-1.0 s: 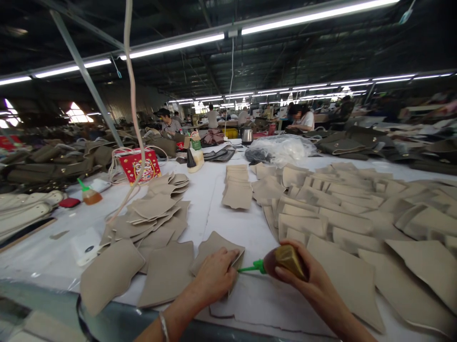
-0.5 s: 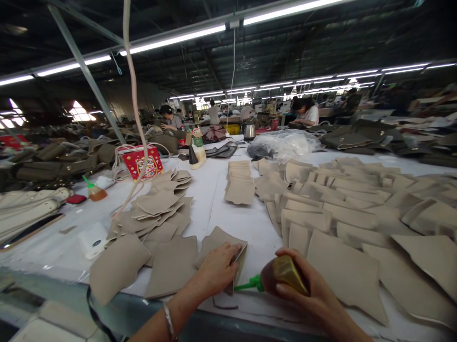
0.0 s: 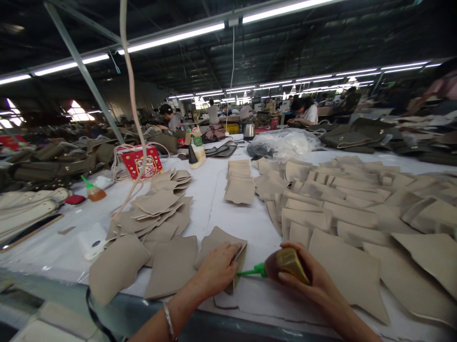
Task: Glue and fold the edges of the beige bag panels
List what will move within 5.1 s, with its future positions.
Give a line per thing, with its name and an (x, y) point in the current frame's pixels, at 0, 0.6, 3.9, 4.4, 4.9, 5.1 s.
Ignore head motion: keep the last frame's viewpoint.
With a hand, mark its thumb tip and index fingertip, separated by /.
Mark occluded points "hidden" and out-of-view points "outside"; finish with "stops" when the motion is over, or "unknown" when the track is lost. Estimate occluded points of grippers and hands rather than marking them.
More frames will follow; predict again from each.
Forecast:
amber glue bottle with green nozzle: (283, 266) (288, 251) hidden hidden hidden (348, 281)
beige bag panel: (220, 255) (221, 254) (241, 204) stops
beige bag panel: (172, 266) (172, 266) (175, 261) (171, 238) (237, 255) (236, 256)
left hand: (233, 261)/(243, 247) (232, 261)/(246, 245) (188, 289)/(182, 252) (170, 252)/(185, 244) (244, 285)/(244, 269) (239, 290)/(241, 279)
right hand: (281, 270)/(282, 248) (283, 257)/(289, 239) unknown

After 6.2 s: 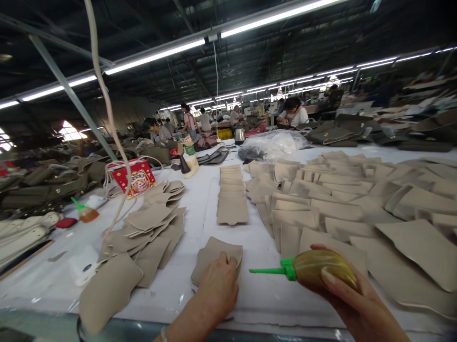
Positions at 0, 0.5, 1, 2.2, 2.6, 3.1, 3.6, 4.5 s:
amber glue bottle with green nozzle: (317, 270) (278, 254) (274, 250) (278, 271) (276, 282) (281, 263) (281, 262) (280, 252)
left hand: (229, 280)/(234, 268) (227, 268)/(239, 248) (232, 270)/(238, 251) (231, 269)/(235, 253) (231, 269)/(235, 253) (231, 269)/(235, 253) (230, 269)/(237, 253) (229, 268)/(239, 252)
right hand: (321, 265)/(315, 247) (271, 260)/(275, 236) (268, 257)/(271, 237) (273, 274)/(276, 250) (275, 283)/(276, 257) (276, 274)/(279, 251) (277, 269)/(280, 246) (275, 258)/(280, 238)

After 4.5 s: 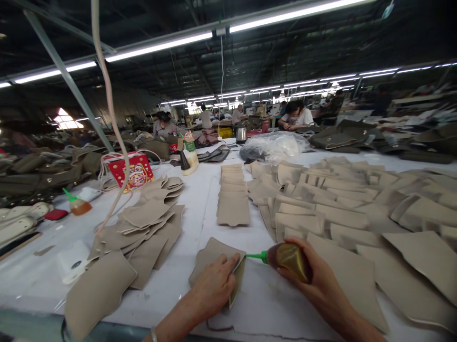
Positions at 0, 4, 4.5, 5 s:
amber glue bottle with green nozzle: (286, 259) hidden hidden (315, 270)
beige bag panel: (216, 266) (236, 216) stops
beige bag panel: (145, 213) (137, 217) (164, 241) (211, 281)
left hand: (231, 273)/(241, 256) (163, 213)/(164, 214) unknown

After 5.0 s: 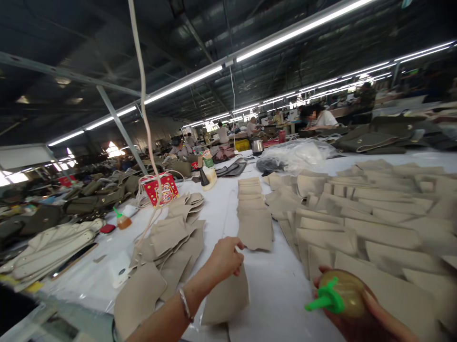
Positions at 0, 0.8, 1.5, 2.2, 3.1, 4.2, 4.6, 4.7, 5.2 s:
amber glue bottle with green nozzle: (341, 294) (338, 300) (305, 281) (296, 279) (297, 299) (301, 300) (303, 289) (302, 281) (300, 276)
beige bag panel: (227, 293) (229, 281) (232, 288) stops
left hand: (234, 255)/(240, 249) (236, 301)/(241, 296) (253, 282)/(262, 284) (253, 282)/(262, 286) (247, 284)/(257, 273) (245, 284)/(255, 279) stops
right hand: (357, 292)/(334, 274) (353, 293)/(332, 277) (299, 288)/(303, 259) (289, 285)/(292, 260) (292, 299)/(295, 272) (295, 313)/(297, 281) (296, 295)/(302, 269) (296, 286)/(302, 263) (295, 283)/(302, 262)

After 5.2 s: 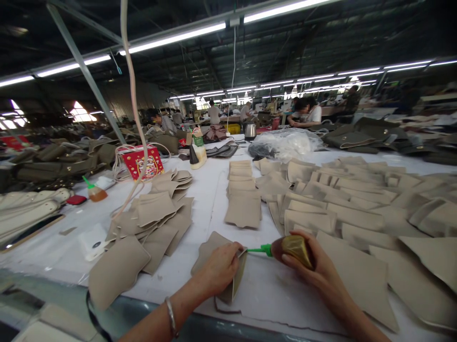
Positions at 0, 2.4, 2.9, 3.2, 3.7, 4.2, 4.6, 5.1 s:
amber glue bottle with green nozzle: (289, 251) hidden hidden hidden (328, 278) (325, 273) (324, 270) (322, 268)
beige bag panel: (218, 262) (246, 213) stops
beige bag panel: hidden hidden (179, 218) (208, 239) (218, 265) (216, 259) stops
left hand: (236, 256)/(245, 253) (202, 223)/(199, 216) (189, 203)/(192, 205) (202, 254)/(211, 256) (234, 289)/(231, 274) (235, 285)/(233, 267) (235, 279)/(234, 263) (228, 265)/(230, 253)

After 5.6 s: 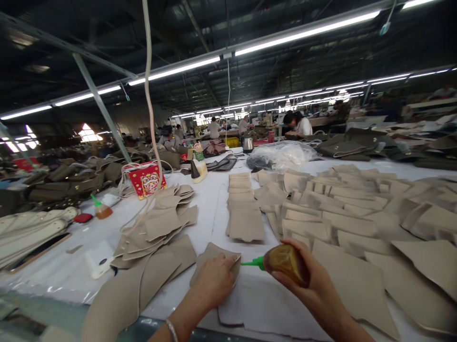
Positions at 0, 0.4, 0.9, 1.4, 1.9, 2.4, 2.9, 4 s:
amber glue bottle with green nozzle: (283, 262) (268, 260) (273, 256) (274, 254) (273, 271) (272, 275) (276, 268) (278, 262)
right hand: (276, 268)/(282, 244) (260, 266)/(262, 243) (266, 259)/(272, 240) (268, 259)/(274, 242) (268, 271)/(272, 251) (268, 280)/(271, 258) (271, 274)/(275, 252) (272, 265)/(277, 246)

